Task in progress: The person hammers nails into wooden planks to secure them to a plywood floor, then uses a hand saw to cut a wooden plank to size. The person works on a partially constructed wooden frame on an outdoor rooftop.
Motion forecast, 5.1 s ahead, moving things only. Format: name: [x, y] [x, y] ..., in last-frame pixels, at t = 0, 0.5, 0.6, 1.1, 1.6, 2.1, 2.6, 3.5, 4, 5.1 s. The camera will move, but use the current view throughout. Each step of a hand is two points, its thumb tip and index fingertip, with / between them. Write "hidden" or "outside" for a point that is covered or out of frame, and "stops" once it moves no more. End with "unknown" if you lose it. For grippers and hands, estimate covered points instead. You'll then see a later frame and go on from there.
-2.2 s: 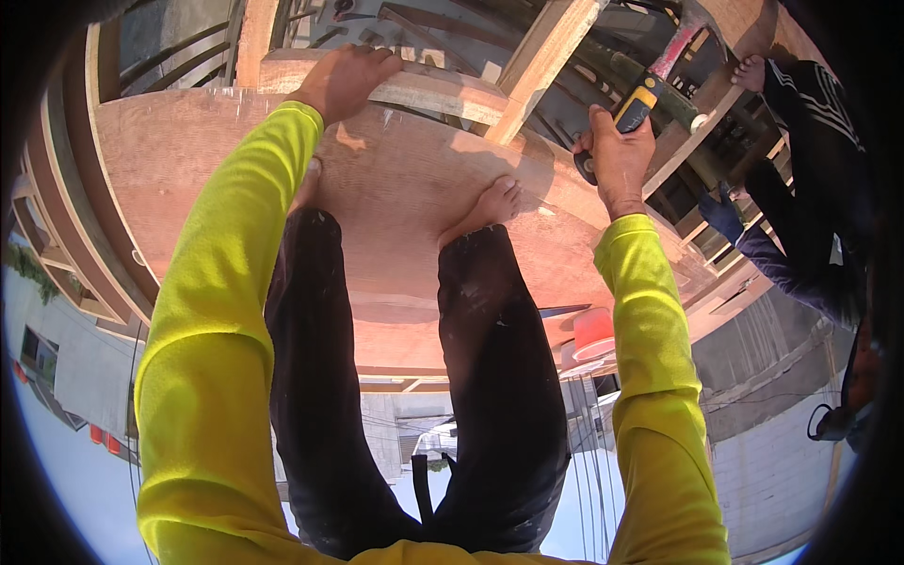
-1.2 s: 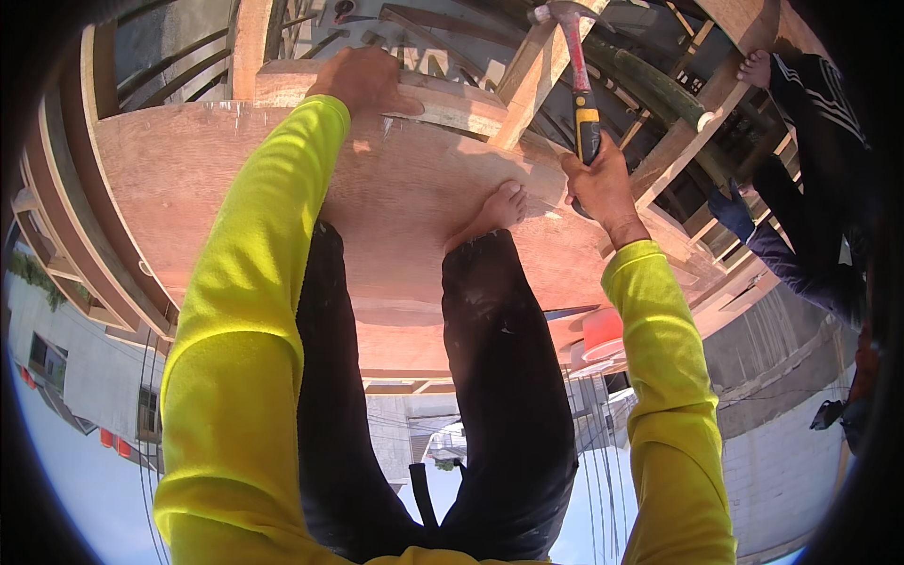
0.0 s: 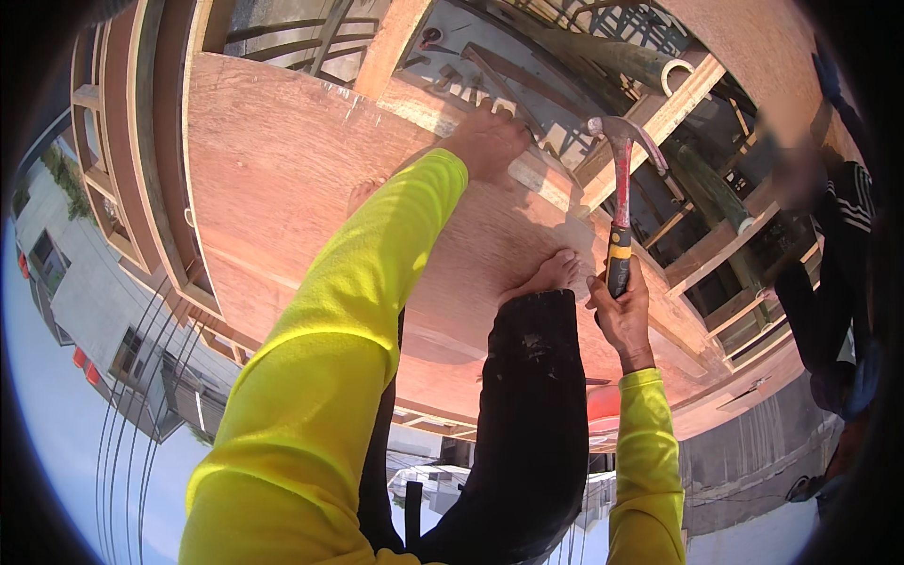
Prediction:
claw hammer with black and yellow grip: [621, 219] [503, 129] [498, 121] [507, 94] [568, 103] [630, 51] [514, 82] [540, 51] [541, 37] [481, 101]
short wooden plank: [480, 144] [490, 133] [498, 129] [498, 111] [497, 110] [496, 107] [498, 107] [495, 115] [494, 114] [499, 103]
left hand: [506, 179]/[516, 137] [516, 178]/[538, 151] [521, 174]/[532, 158] [515, 171]/[542, 139] [517, 169]/[530, 135] [524, 168]/[527, 136] [529, 172]/[537, 134] [538, 179]/[531, 139] [542, 177]/[537, 140] [551, 117]/[545, 107]
right hand: [592, 276]/[602, 261] [533, 165]/[519, 135] [515, 161]/[503, 133] [494, 160]/[497, 126] [525, 182]/[488, 123] [540, 140]/[478, 77] [475, 143]/[481, 121] [550, 63]/[553, 86] [534, 47]/[541, 69] [510, 131]/[520, 104]

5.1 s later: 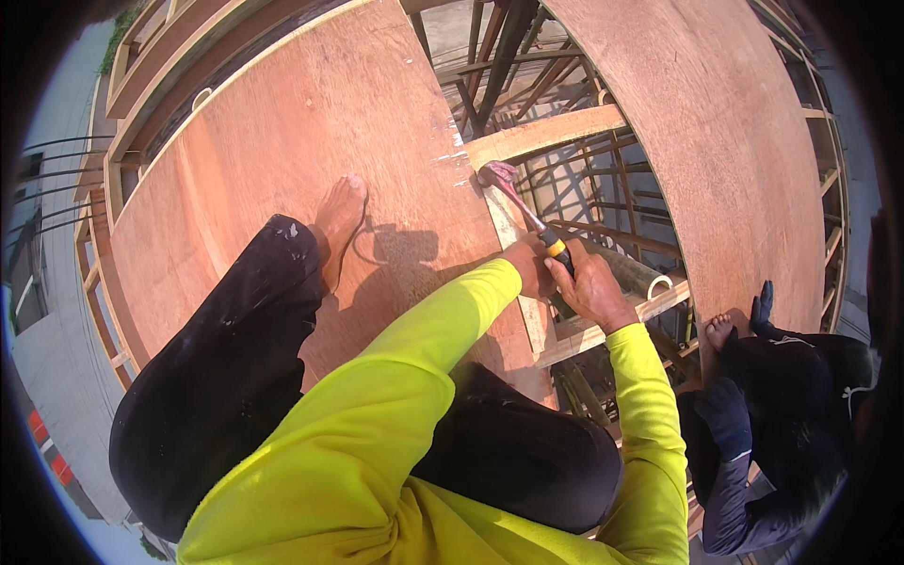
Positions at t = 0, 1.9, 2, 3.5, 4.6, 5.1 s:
claw hammer with black and yellow grip: [540, 227] [546, 405] [539, 395] [558, 371] [583, 242] [567, 233]
short wooden plank: [517, 243] [508, 261] [509, 259] [507, 254] [503, 251] [497, 254]
left hand: [551, 276]/[549, 266] [533, 262]/[506, 244] [534, 260]/[506, 242] [538, 258]/[511, 240] [531, 278]/[518, 267] [520, 306]/[521, 289]
right hand: [549, 262]/[563, 248] [530, 413]/[542, 403] [527, 409]/[539, 403] [538, 386]/[545, 381] [584, 258]/[573, 264] [571, 245]/[561, 263]

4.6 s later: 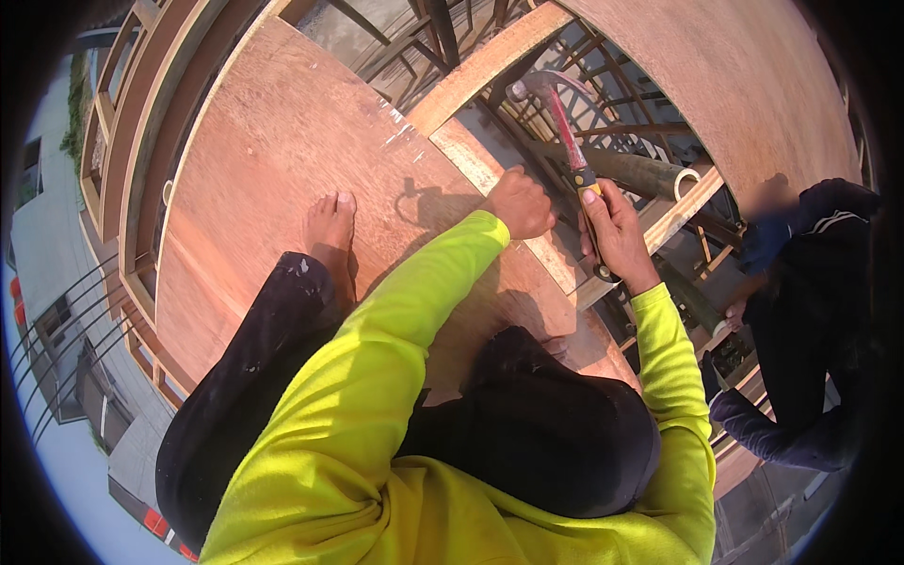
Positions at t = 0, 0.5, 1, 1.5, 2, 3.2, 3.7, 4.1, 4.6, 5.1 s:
claw hammer with black and yellow grip: [581, 169] [559, 166] [619, 164] [621, 205] [549, 164] [562, 152] [661, 222] [654, 237] [619, 293] [662, 254]
left hand: [548, 220]/[530, 213] [546, 254]/[541, 235] [542, 212]/[546, 203] [531, 196]/[493, 185] [578, 274]/[562, 256] [571, 280]/[566, 254] [531, 226]/[493, 198] stops
right hand: [586, 187]/[580, 196] [567, 179]/[565, 200] [611, 170]/[605, 186] [618, 222]/[610, 221] [561, 190]/[552, 159] [561, 180]/[558, 150] [659, 244]/[661, 213] [636, 276]/[643, 241] [625, 318]/[622, 281] [643, 292]/[657, 257]

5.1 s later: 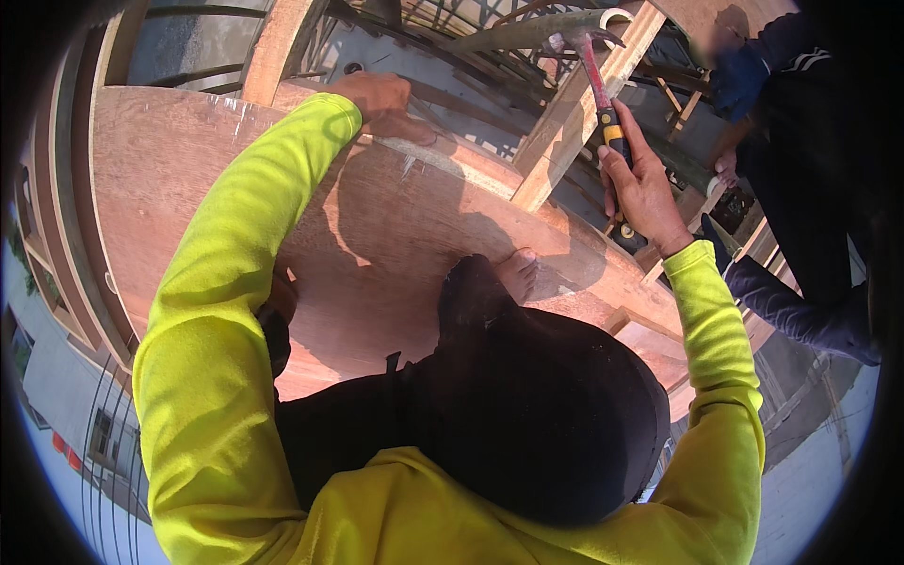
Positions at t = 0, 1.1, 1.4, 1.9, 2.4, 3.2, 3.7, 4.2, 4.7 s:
claw hammer with black and yellow grip: [607, 117] [582, 107] [563, 185] [501, 78] [598, 207] [598, 219] [604, 206] [588, 214] [554, 186]
left hand: [430, 146]/[381, 131] [427, 146]/[376, 130] [425, 144]/[373, 129] [468, 177]/[455, 152] [404, 149]/[396, 104] [404, 167]/[389, 118] [421, 158]/[401, 117] [419, 146]/[389, 122] [423, 143]/[392, 124]
right hand: [598, 170]/[604, 122] [587, 145]/[589, 103] [581, 220]/[564, 172] [508, 110]/[505, 68] [572, 224]/[581, 220] [576, 217]/[581, 222] [580, 217]/[587, 221] [576, 244]/[595, 198] [556, 219]/[566, 167]

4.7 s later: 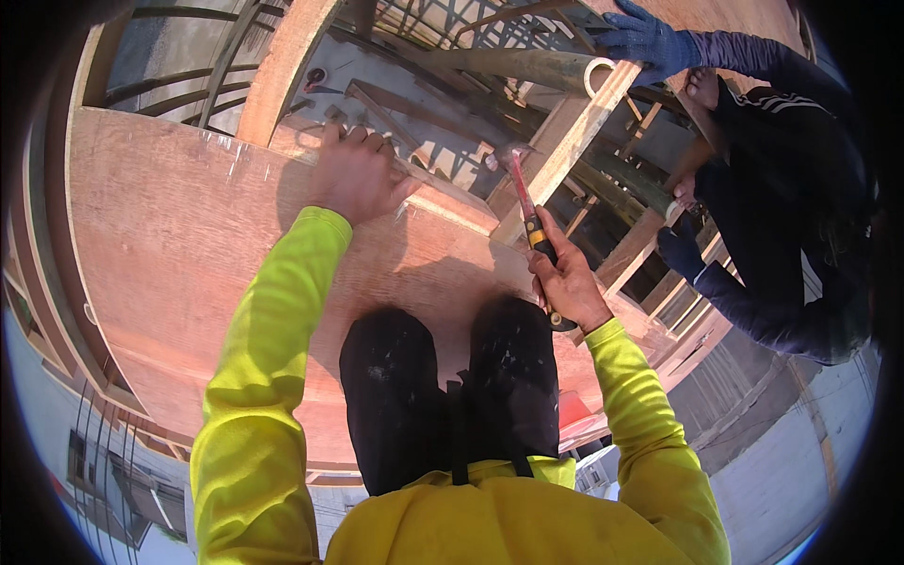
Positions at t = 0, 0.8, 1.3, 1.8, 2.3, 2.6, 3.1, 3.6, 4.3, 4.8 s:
claw hammer with black and yellow grip: [531, 222] [573, 210] [457, 193] [452, 210] [448, 215] [450, 196] [391, 159] [425, 171] [470, 187] [597, 272]
short wooden plank: [388, 171] [386, 174] [400, 187] [407, 185] [407, 191] [400, 186] [401, 177] [404, 180] [409, 184] [392, 176]
left hand: [412, 179]/[380, 157] [399, 181]/[371, 154] [383, 192]/[367, 151] [389, 192]/[369, 154] [390, 193]/[369, 155] [389, 189]/[367, 150] [399, 190]/[387, 162] [390, 187]/[373, 172] [384, 175]/[370, 167] [390, 175]/[379, 166]
right hand: [533, 252]/[542, 203] [569, 234]/[571, 218] [511, 210]/[504, 192] [512, 216]/[503, 200] [511, 225]/[504, 212] [507, 220]/[501, 208] [411, 188]/[407, 177] [433, 217]/[420, 208] [512, 217]/[505, 205] [580, 292]/[587, 295]

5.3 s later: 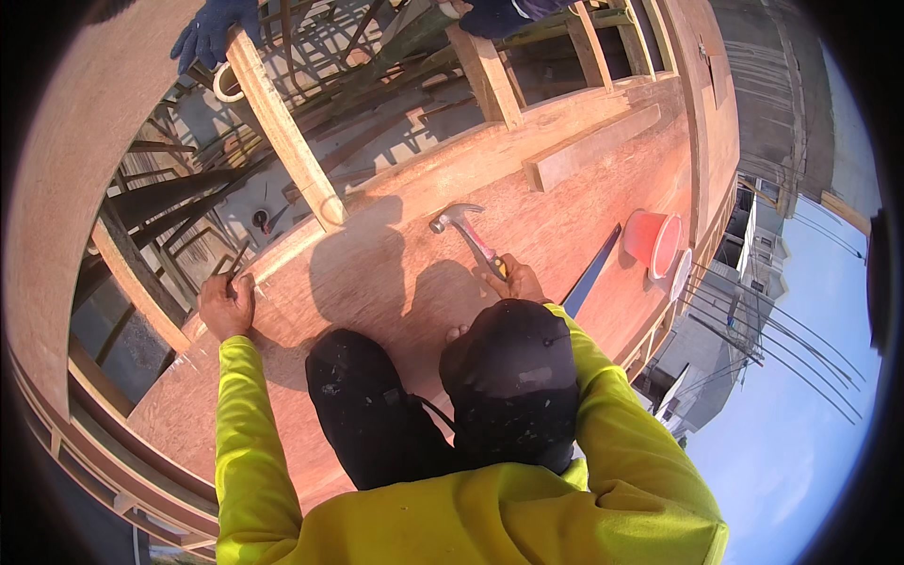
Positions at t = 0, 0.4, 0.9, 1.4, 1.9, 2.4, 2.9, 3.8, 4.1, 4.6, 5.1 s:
claw hammer with black and yellow grip: [487, 254] [478, 266] [478, 266] [478, 266] [478, 266] [478, 266] [478, 266] [474, 262] [434, 289] [370, 303] [331, 323]
short wooden plank: [261, 268] [243, 266] stops
pink plastic bucket of nails: [653, 243] [653, 243] [643, 244] [566, 297] stops
steel nail: hidden hidden hidden hidden hidden hidden [419, 312] [254, 275] [236, 278] [252, 278] [256, 280]
left hand: [243, 273]/[232, 276] [261, 269]/[232, 247] [342, 299]/[332, 237] [329, 295]/[337, 248] [293, 329]/[289, 290] [302, 354]/[302, 313] [399, 316]/[404, 298] [255, 281]/[251, 272] [237, 283]/[232, 277] [251, 284]/[246, 276] [255, 283]/[251, 276]
right hand: [487, 276]/[498, 265] [559, 297]/[575, 284] [631, 265]/[632, 260] [549, 318]/[545, 302] [520, 277]/[517, 277] [506, 275]/[511, 272] [431, 318]/[438, 306] [476, 278]/[479, 257] [424, 308]/[425, 286] [377, 316]/[369, 293] [342, 323]/[322, 300]

